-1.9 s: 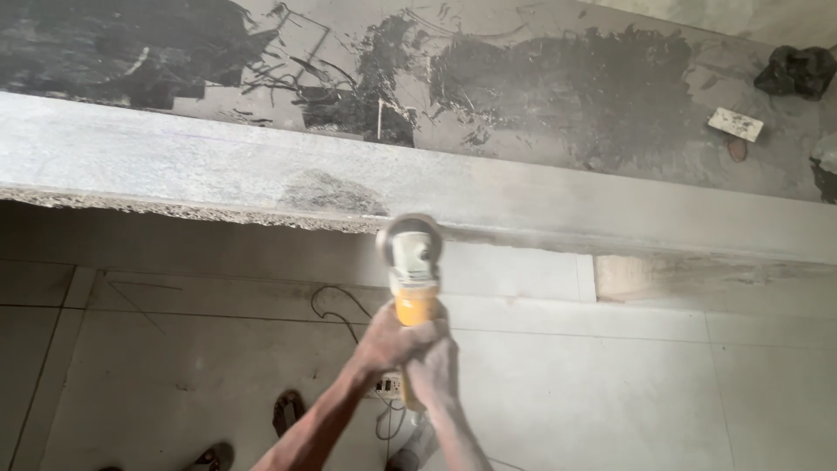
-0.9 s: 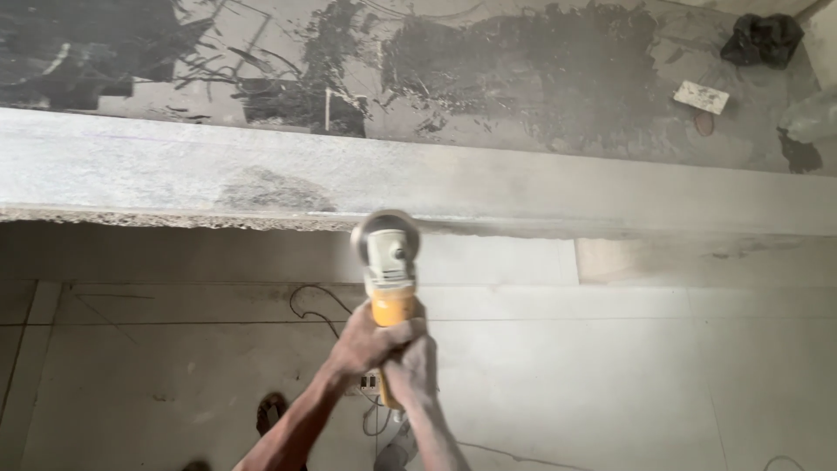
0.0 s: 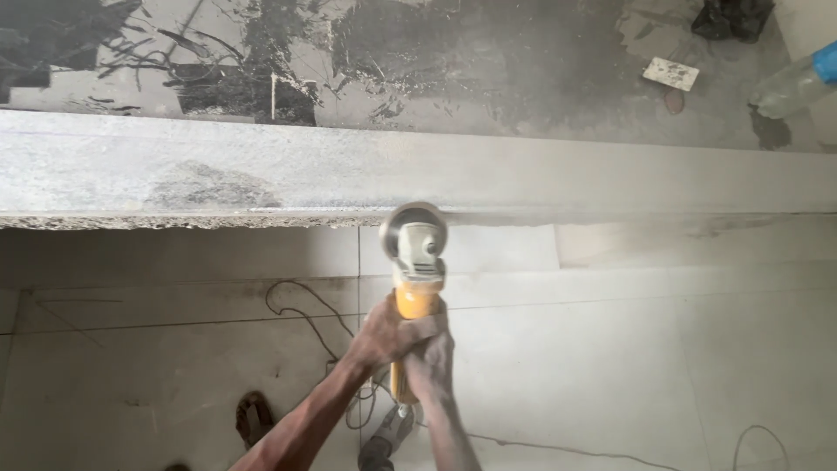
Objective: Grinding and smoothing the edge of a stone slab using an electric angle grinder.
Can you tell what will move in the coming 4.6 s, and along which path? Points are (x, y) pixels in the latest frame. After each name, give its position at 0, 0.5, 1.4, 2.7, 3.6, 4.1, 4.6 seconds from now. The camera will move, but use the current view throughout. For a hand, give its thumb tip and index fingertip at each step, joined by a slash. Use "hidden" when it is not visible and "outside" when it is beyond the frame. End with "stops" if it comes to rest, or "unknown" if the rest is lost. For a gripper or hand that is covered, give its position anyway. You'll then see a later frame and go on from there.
yellow angle grinder: (416, 296) (417, 297) (329, 297) (235, 295) (320, 299) (312, 299) (277, 298)
left hand: (440, 323)/(428, 304) (441, 323)/(431, 306) (338, 325)/(339, 300) (238, 324)/(256, 304) (316, 333)/(317, 304) (315, 325)/(316, 302) (282, 328)/(289, 301)
right hand: (401, 326)/(419, 295) (404, 326)/(427, 294) (324, 335)/(345, 298) (234, 340)/(250, 316) (304, 329)/(332, 297) (296, 332)/(326, 294) (265, 336)/(297, 302)

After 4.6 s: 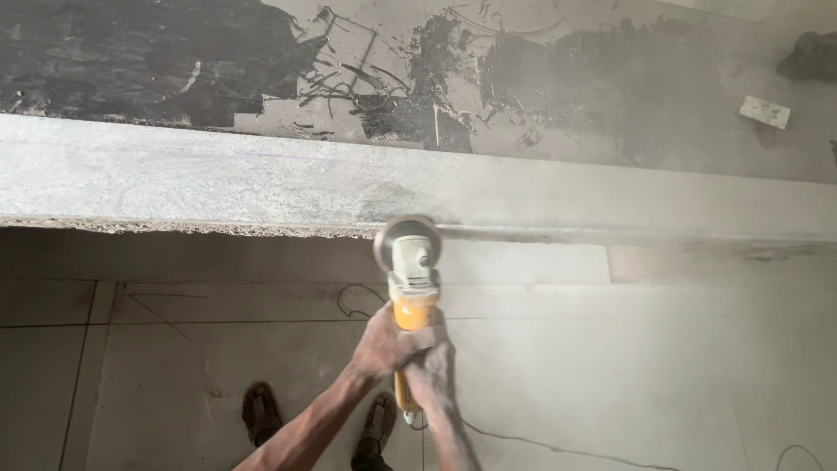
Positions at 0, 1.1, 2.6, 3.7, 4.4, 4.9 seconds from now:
yellow angle grinder: (413, 306) (422, 302) (334, 307) (386, 299) (363, 296) (388, 301)
left hand: (438, 335)/(427, 309) (448, 333)/(435, 309) (350, 335)/(348, 314) (400, 335)/(388, 304) (371, 329)/(365, 299) (398, 331)/(388, 300)
right hand: (399, 341)/(420, 310) (415, 334)/(435, 301) (332, 349)/(337, 339) (372, 328)/(387, 308) (346, 333)/(360, 314) (369, 329)/(389, 305)

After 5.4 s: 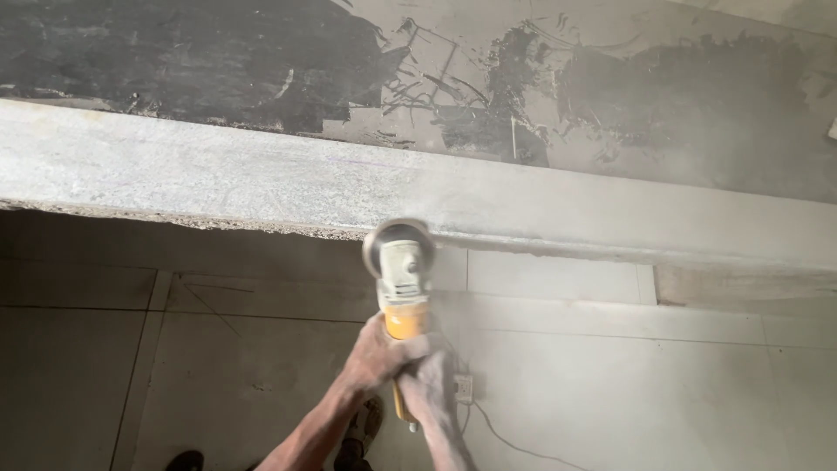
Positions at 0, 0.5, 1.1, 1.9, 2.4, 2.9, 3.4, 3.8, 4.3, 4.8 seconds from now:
yellow angle grinder: (404, 314) (425, 323) (424, 327) (408, 329) (431, 335) (336, 332) (297, 334) (372, 335) (300, 322) (323, 315)
left hand: (434, 344)/(421, 322) (449, 355)/(438, 324) (447, 360)/(433, 330) (432, 363)/(418, 332) (439, 376)/(427, 343) (346, 369)/(345, 337) (316, 370)/(315, 343) (378, 368)/(367, 335) (308, 359)/(313, 334) (321, 355)/(322, 323)
right hand: (393, 353)/(399, 336) (415, 360)/(429, 332) (411, 363)/(428, 331) (398, 363)/(412, 332) (409, 366)/(428, 340) (331, 373)/(349, 340) (298, 378)/(307, 351) (349, 362)/(367, 335) (298, 366)/(309, 347) (322, 354)/(335, 336)

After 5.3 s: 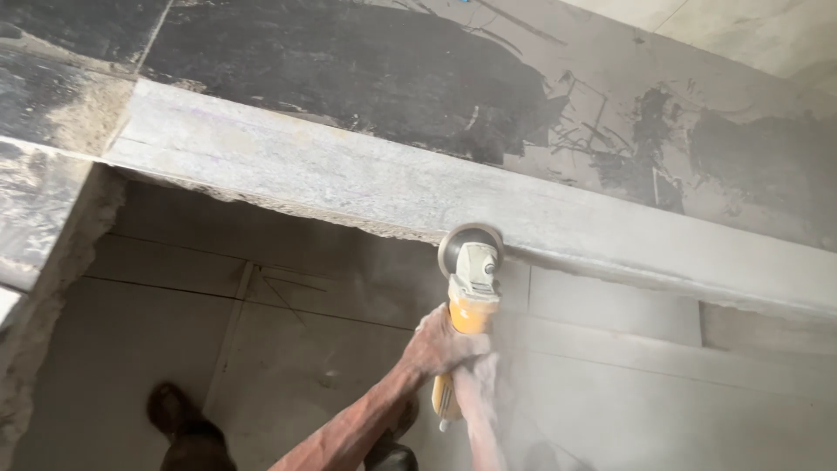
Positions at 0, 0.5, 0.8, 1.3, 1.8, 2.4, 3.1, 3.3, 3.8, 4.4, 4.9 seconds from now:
yellow angle grinder: (469, 311) (443, 313) (399, 320) (456, 324) (431, 322) (428, 321) (435, 315) (484, 322) (481, 313) (506, 309) (465, 307)
left hand: (482, 344)/(471, 320) (459, 343)/(447, 316) (420, 351)/(412, 326) (465, 357)/(454, 331) (443, 349)/(435, 319) (442, 350)/(436, 321) (449, 343)/(439, 314) (494, 348)/(480, 328) (496, 337)/(482, 314) (529, 339)/(511, 315) (489, 335)/(467, 315)
right hand: (447, 348)/(455, 334) (419, 347)/(427, 333) (399, 352)/(410, 340) (426, 359)/(432, 349) (407, 360)/(411, 350) (403, 360)/(415, 348) (414, 350)/(422, 340) (455, 346)/(464, 332) (456, 346)/(464, 332) (483, 338)/(493, 324) (445, 339)/(464, 314)

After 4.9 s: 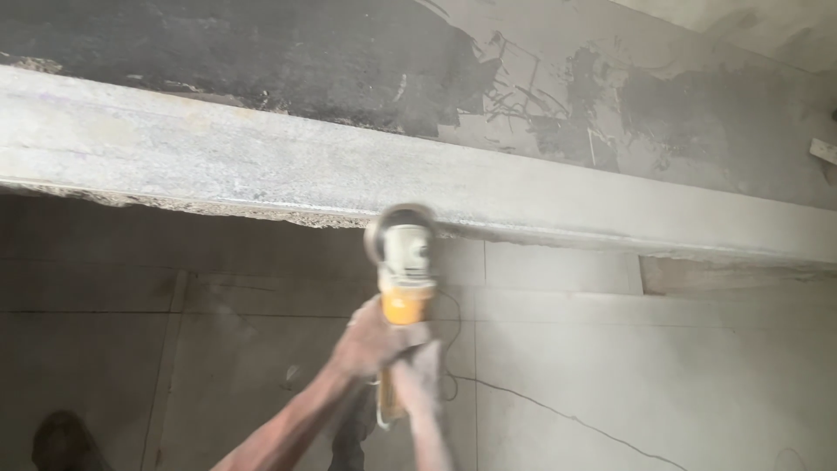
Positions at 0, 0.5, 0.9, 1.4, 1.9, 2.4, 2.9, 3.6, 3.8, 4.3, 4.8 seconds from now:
yellow angle grinder: (404, 301) (394, 315) (337, 311) (290, 300) (290, 300) (284, 305) (183, 302) (74, 290) (99, 291) (104, 296) (85, 300)
left hand: (427, 332)/(406, 309) (404, 353)/(392, 327) (352, 344)/(346, 323) (310, 339)/(309, 321) (294, 342)/(292, 315) (283, 344)/(282, 319) (175, 344)/(187, 325) (90, 329)/(111, 312) (102, 331)/(118, 312) (96, 341)/(113, 320) (78, 335)/(89, 324)
right hand: (385, 336)/(405, 306) (379, 358)/(381, 343) (320, 353)/(327, 336) (290, 360)/(309, 334) (290, 360)/(314, 328) (282, 364)/(297, 335) (192, 361)/(211, 325) (91, 357)/(128, 293) (112, 357)/(142, 304) (122, 363)/(149, 305) (109, 364)/(138, 310)

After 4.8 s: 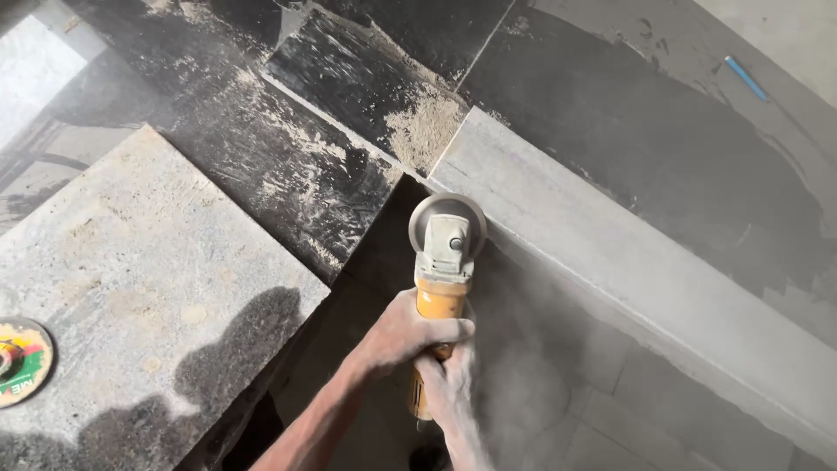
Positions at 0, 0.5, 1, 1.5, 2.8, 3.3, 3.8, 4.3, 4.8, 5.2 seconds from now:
yellow angle grinder: (441, 296) (442, 288) (435, 286) (442, 293) (457, 305) (501, 346) (520, 368) (511, 342) (511, 348) (547, 391)
left hand: (464, 327)/(459, 320) (464, 323)/(459, 316) (458, 319)/(455, 313) (464, 325)/(461, 317) (488, 348)/(480, 330) (530, 385)/(512, 356) (555, 410)/(535, 389) (551, 393)/(533, 378) (553, 397)/(536, 386) (586, 434)/(562, 405)
right hand: (415, 345)/(440, 314) (412, 336)/(437, 310) (397, 333)/(420, 311) (404, 334)/(428, 315) (418, 357)/(442, 336) (452, 388)/(467, 375) (469, 407)/(486, 394) (468, 387)/(484, 375) (472, 386)/(492, 374) (494, 422)/(510, 413)

